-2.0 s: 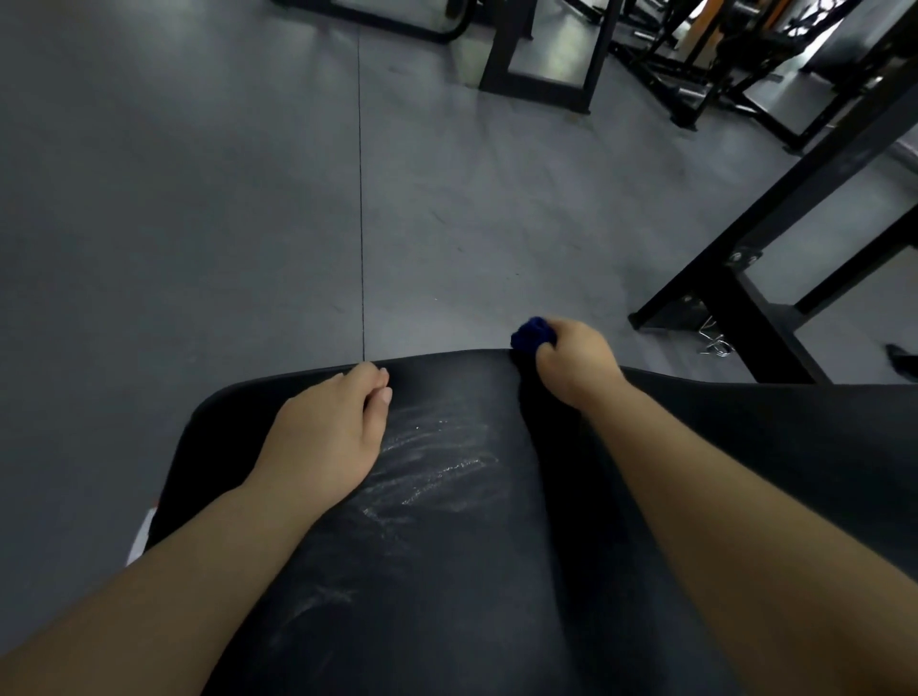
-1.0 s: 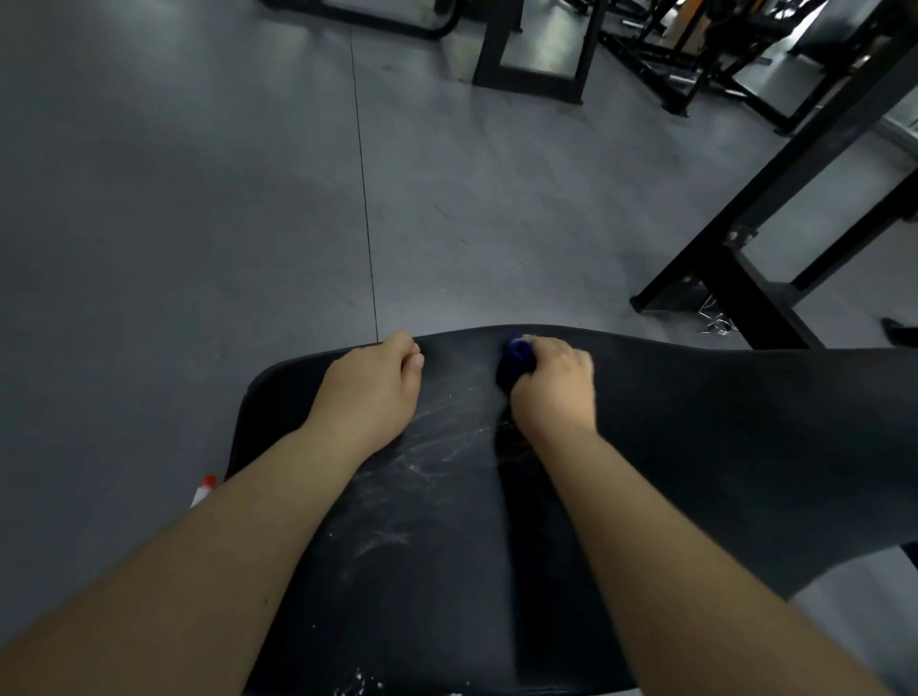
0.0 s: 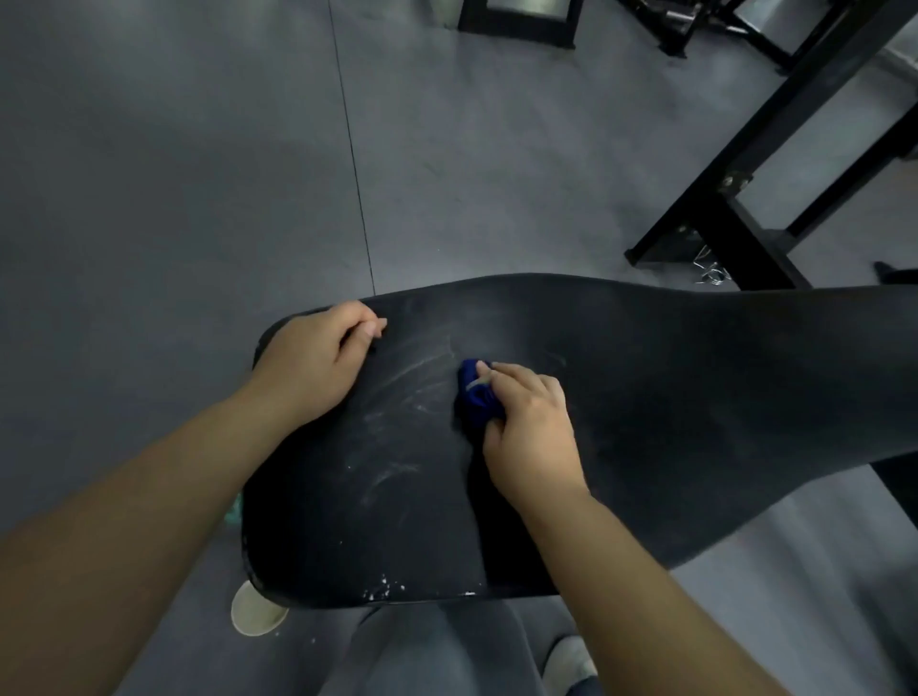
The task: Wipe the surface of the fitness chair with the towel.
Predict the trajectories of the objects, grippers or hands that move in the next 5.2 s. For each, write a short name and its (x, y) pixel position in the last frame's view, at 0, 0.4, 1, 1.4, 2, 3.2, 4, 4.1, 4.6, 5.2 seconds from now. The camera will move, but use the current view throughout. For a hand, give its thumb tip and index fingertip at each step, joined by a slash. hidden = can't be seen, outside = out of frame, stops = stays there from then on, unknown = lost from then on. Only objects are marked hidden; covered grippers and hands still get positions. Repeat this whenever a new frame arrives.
blue towel: (478, 389) (495, 414) (537, 426) (505, 458) (546, 447) (480, 616) (577, 606) (545, 614) (499, 634) (511, 641)
left hand: (369, 322)/(375, 333) (367, 323)/(374, 335) (373, 332)/(377, 346) (381, 338)/(376, 338) (340, 410)/(342, 403) (325, 413)/(335, 417) (323, 415)/(331, 415) (322, 414)/(331, 415) (324, 414)/(329, 418) (327, 422)/(328, 420)
right hand: (509, 418)/(484, 369) (522, 447)/(502, 398) (570, 464)/(540, 406) (544, 477)/(504, 429) (564, 462)/(552, 442) (510, 665)/(487, 563) (540, 629)/(587, 606) (517, 636)/(561, 618) (485, 645)/(525, 636) (491, 644)/(527, 633)

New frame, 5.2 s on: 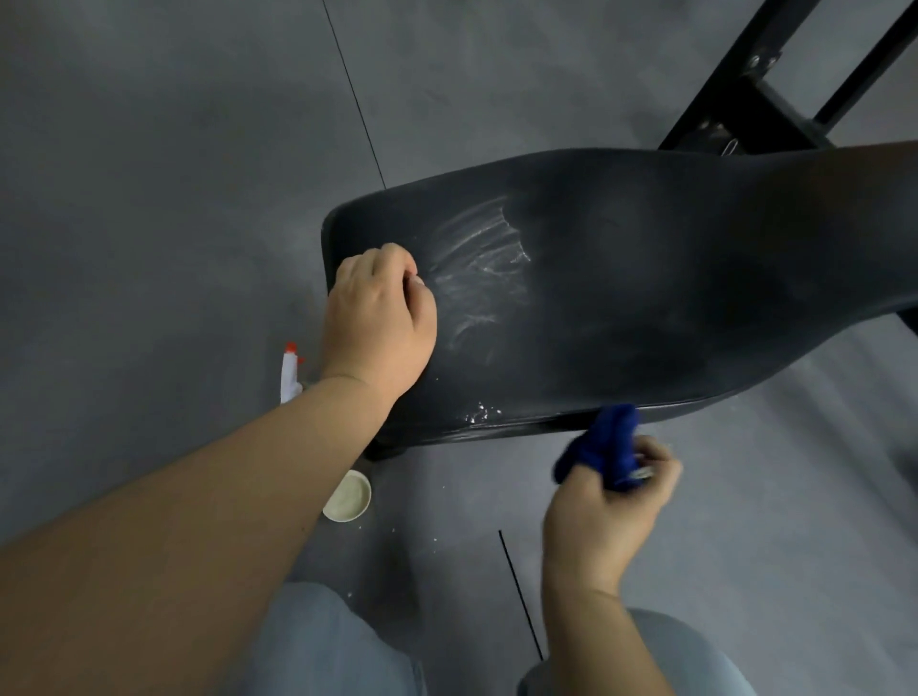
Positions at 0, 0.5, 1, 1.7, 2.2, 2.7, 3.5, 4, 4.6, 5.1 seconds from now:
blue towel: (604, 448) (474, 473) (403, 460) (527, 444) (624, 414) (376, 420) (430, 366) (569, 337) (482, 317) (467, 313)
left hand: (408, 275)/(406, 278) (403, 272)/(407, 278) (396, 264)/(405, 273) (396, 266)/(404, 275) (392, 263)/(406, 268) (375, 241)/(406, 244) (383, 251)/(411, 251) (373, 240)/(402, 242) (386, 253)/(408, 257) (383, 260)/(406, 265)
right hand: (583, 457)/(620, 434) (457, 476)/(489, 463) (359, 474)/(385, 469) (499, 457)/(535, 434) (602, 433)/(609, 395) (379, 451)/(402, 379) (444, 409)/(441, 350) (588, 367)/(571, 313) (502, 353)/(481, 307) (494, 346)/(470, 295)

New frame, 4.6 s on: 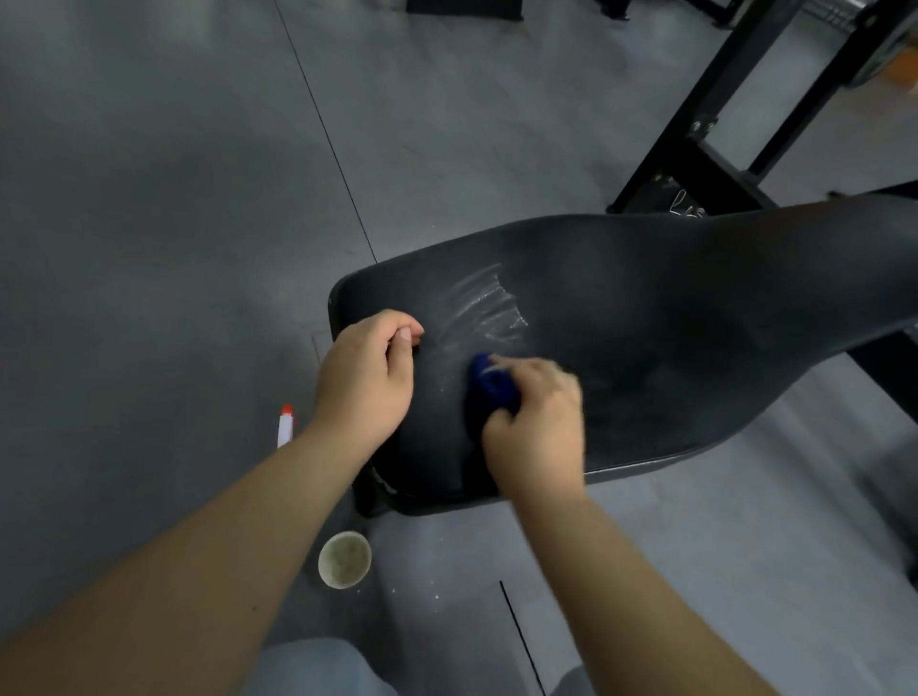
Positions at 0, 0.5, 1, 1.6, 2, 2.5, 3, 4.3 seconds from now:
blue towel: (492, 386) (477, 382) (468, 349) (519, 266) (509, 258) (490, 230) (419, 250) (348, 262)
left hand: (399, 330)/(419, 331) (397, 337)/(417, 339) (400, 333)/(416, 333) (401, 311)/(406, 299) (415, 313)/(411, 323) (405, 319)/(403, 313) (405, 316)/(406, 303) (386, 330)/(398, 342)
right hand: (513, 421)/(489, 376) (505, 413)/(478, 364) (498, 367)/(466, 330) (541, 281)/(520, 251) (532, 268)/(510, 243) (507, 240)/(492, 223) (443, 257)/(420, 237) (358, 252)/(363, 259)

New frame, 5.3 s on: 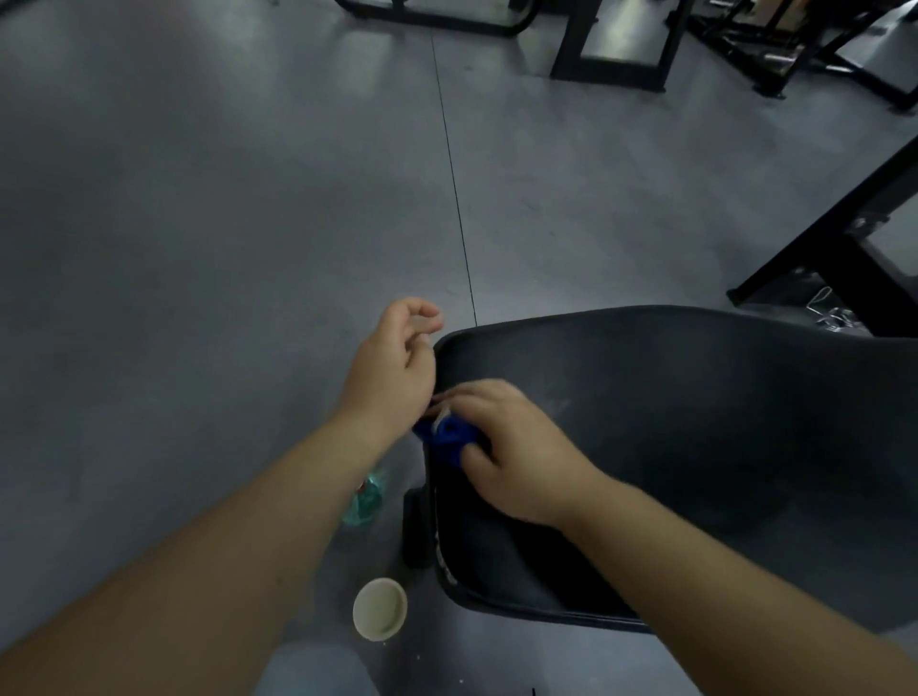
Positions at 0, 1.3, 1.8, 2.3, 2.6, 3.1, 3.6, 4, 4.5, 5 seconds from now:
blue towel: (449, 435) (461, 422) (519, 436) (564, 420) (503, 498) (550, 499) (686, 462) (632, 525) (748, 422) (562, 461)
left hand: (418, 336)/(437, 316) (403, 367)/(403, 359) (412, 353)/(416, 345) (391, 391)/(398, 382) (411, 394)/(402, 388) (400, 390)/(406, 371) (386, 392)/(389, 364) (396, 391)/(403, 357) (391, 386)/(393, 355) (388, 392)/(394, 357)
right hand: (475, 447)/(437, 424) (500, 436)/(454, 413) (561, 450)/(515, 411) (603, 442)/(562, 400) (546, 526)/(495, 461) (604, 524)/(542, 466) (716, 505)/(672, 442) (666, 542)/(622, 510) (720, 450)/(732, 402) (586, 503)/(552, 467)

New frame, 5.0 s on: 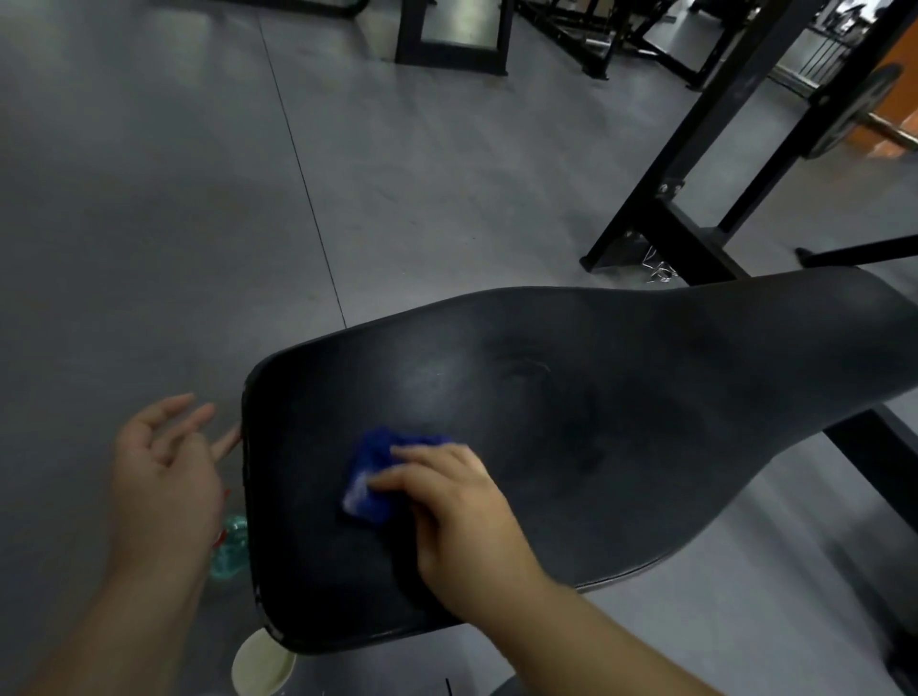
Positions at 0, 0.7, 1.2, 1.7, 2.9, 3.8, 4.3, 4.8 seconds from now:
blue towel: (384, 474) (262, 593) (247, 529) (237, 482) (372, 640) (519, 527) (366, 565) (423, 529)
left hand: (184, 441)/(187, 400) (144, 458)/(161, 431) (155, 491)/(161, 459) (114, 500)/(103, 483) (200, 442)/(207, 406) (224, 417)/(212, 386) (227, 420)/(232, 387) (236, 423)/(240, 394)
right hand: (414, 509)/(373, 483) (270, 662)/(231, 636) (209, 406)/(208, 403) (178, 590)/(192, 541) (411, 669)/(409, 673) (574, 567)/(518, 518) (409, 575)/(348, 525) (461, 565)/(426, 498)

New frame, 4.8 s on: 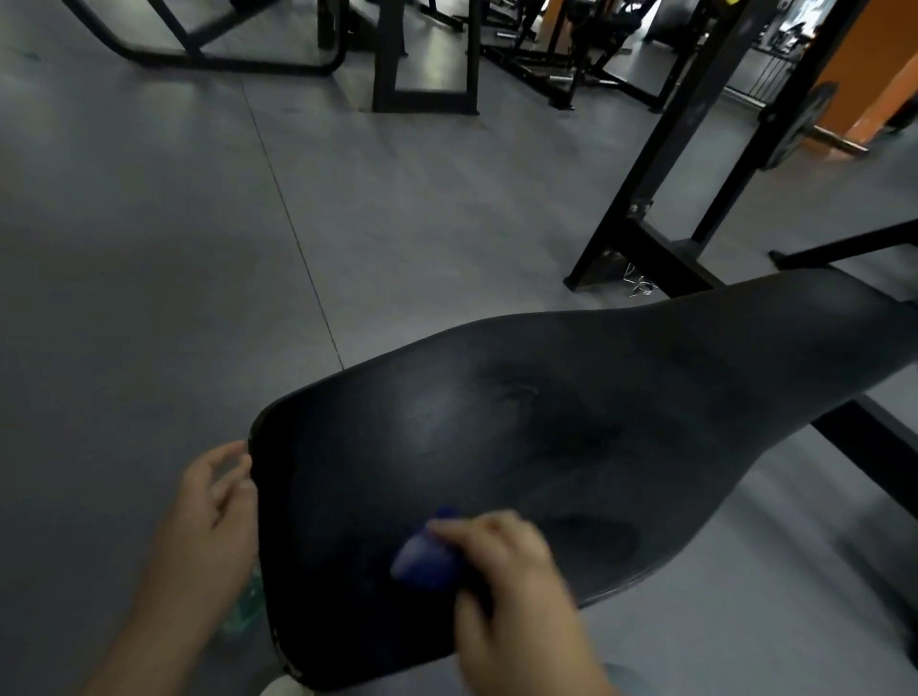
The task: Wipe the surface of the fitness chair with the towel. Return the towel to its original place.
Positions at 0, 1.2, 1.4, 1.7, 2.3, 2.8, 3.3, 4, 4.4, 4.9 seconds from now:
blue towel: (430, 555) (292, 381) (301, 398) (229, 517) (290, 606) (528, 589) (570, 519) hidden hidden hidden
left hand: (248, 471)/(250, 443) (242, 509)/(234, 480) (216, 524)/(197, 511) (248, 557)/(217, 549) (221, 500)/(236, 487) (426, 605)/(448, 589) (454, 487)/(459, 463) unknown
right hand: (469, 587)/(431, 526) (303, 372)/(295, 371) (211, 445)/(218, 447) (226, 527)/(211, 532) (318, 659)/(263, 653) (563, 630)/(525, 626) (590, 523)/(556, 470) unknown

